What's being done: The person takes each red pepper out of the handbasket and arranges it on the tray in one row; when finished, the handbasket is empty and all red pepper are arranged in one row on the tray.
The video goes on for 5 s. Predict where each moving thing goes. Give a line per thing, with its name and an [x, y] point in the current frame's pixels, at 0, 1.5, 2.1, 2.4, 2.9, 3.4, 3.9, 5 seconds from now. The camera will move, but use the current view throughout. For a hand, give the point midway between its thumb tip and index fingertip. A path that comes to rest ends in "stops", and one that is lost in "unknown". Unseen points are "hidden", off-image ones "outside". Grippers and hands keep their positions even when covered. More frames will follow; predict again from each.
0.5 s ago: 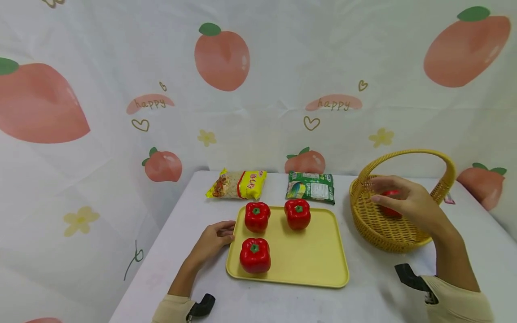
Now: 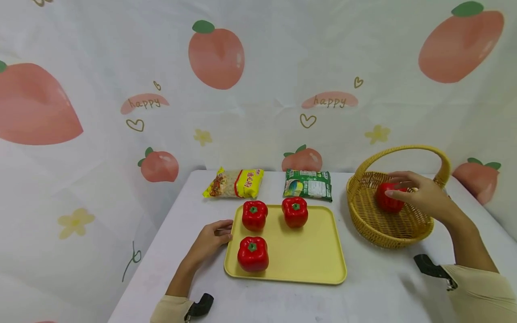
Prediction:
red bell pepper: [390, 197] [381, 201] [381, 203] [381, 203] [383, 198] [390, 195] [393, 207] [325, 242]
right hand: [387, 184] [381, 186] [380, 195] [380, 195] [381, 192] [387, 191] [390, 207] [319, 242]

